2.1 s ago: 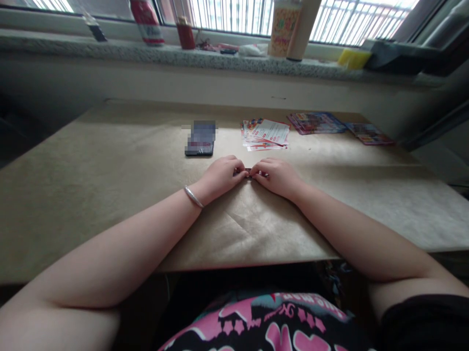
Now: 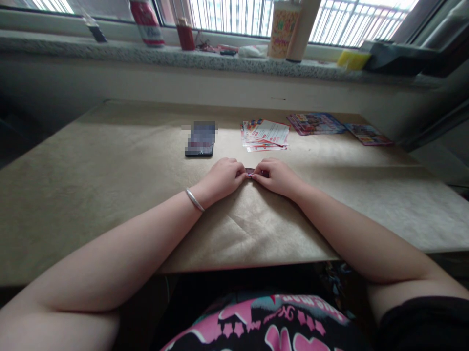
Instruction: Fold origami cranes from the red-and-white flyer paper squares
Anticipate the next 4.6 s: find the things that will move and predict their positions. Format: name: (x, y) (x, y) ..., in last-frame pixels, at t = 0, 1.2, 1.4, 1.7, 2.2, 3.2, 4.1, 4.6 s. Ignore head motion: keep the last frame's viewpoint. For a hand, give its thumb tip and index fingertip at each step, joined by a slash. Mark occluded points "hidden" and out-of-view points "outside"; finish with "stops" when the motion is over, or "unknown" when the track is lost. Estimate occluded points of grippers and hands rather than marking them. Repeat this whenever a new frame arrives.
left hand: (247, 175)/(244, 178) (242, 176)/(244, 178) (243, 176)/(241, 178) (243, 175)/(241, 177) (242, 178)/(249, 179) (238, 178)/(241, 180) (245, 178)/(244, 177) (246, 173)/(241, 176)

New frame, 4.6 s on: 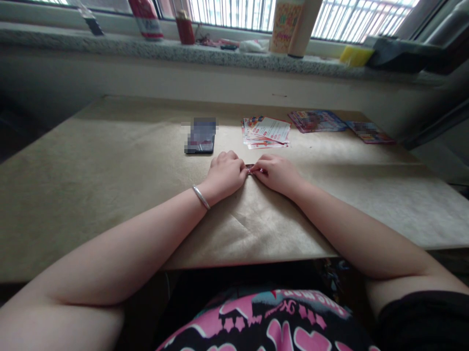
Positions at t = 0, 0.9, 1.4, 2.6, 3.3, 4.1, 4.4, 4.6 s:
left hand: (247, 170)/(242, 173) (243, 173)/(250, 174) (245, 174)/(249, 175) (236, 175)/(238, 179) (240, 172)/(240, 171) (249, 173)/(252, 169) (251, 178)/(250, 176) (250, 179)/(249, 177)
right hand: (254, 171)/(252, 173) (258, 172)/(256, 175) (259, 173)/(255, 174) (266, 175)/(261, 177) (266, 171)/(262, 172) (256, 174)/(255, 174) (256, 178)/(255, 178) (256, 177)/(254, 178)

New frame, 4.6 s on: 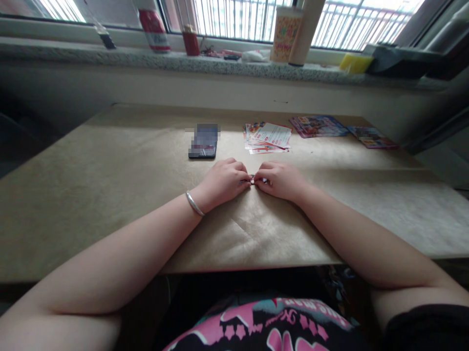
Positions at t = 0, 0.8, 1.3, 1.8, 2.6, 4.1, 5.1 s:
left hand: (251, 183)/(250, 182) (247, 175)/(248, 179) (247, 175)/(249, 177) (246, 177)/(247, 177) (247, 181)/(247, 181) (247, 178)/(243, 179) (247, 177)/(242, 177)
right hand: (257, 182)/(255, 183) (256, 174)/(255, 177) (255, 173)/(254, 175) (255, 175)/(253, 176) (255, 183)/(257, 181) (261, 179)/(261, 180) (258, 176)/(261, 176)

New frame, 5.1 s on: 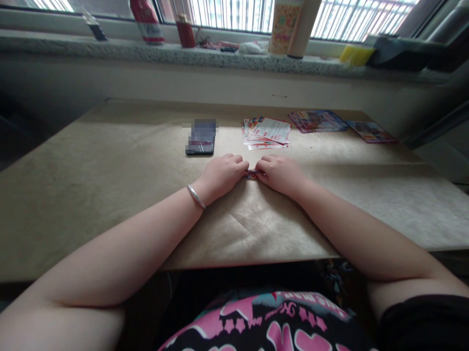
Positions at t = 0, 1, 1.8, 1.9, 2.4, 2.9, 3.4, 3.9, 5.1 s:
left hand: (246, 173)/(241, 173) (245, 172)/(241, 175) (246, 172)/(242, 175) (245, 172)/(241, 175) (248, 172)/(250, 173) (245, 169)/(247, 171) (243, 170)/(244, 172) (247, 174)/(244, 175) (247, 176)/(251, 177)
right hand: (257, 172)/(260, 172) (255, 172)/(255, 174) (253, 171)/(254, 173) (254, 172)/(255, 174) (259, 168)/(257, 170) (260, 162)/(256, 164) (254, 170)/(253, 172) (254, 172)/(254, 174) (261, 173)/(259, 176)

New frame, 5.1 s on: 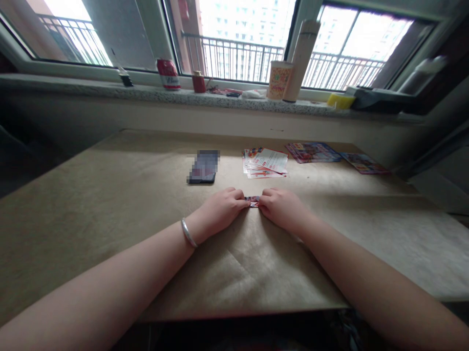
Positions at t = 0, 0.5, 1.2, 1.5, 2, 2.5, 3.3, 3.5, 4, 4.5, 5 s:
right hand: (261, 204)/(259, 206) (270, 204)/(269, 206) (278, 197)/(277, 199) (260, 201)/(258, 201) (261, 203)/(256, 205) (262, 205)/(256, 203) (259, 205)/(259, 204) (261, 203)/(259, 203) (261, 206)/(258, 204) stops

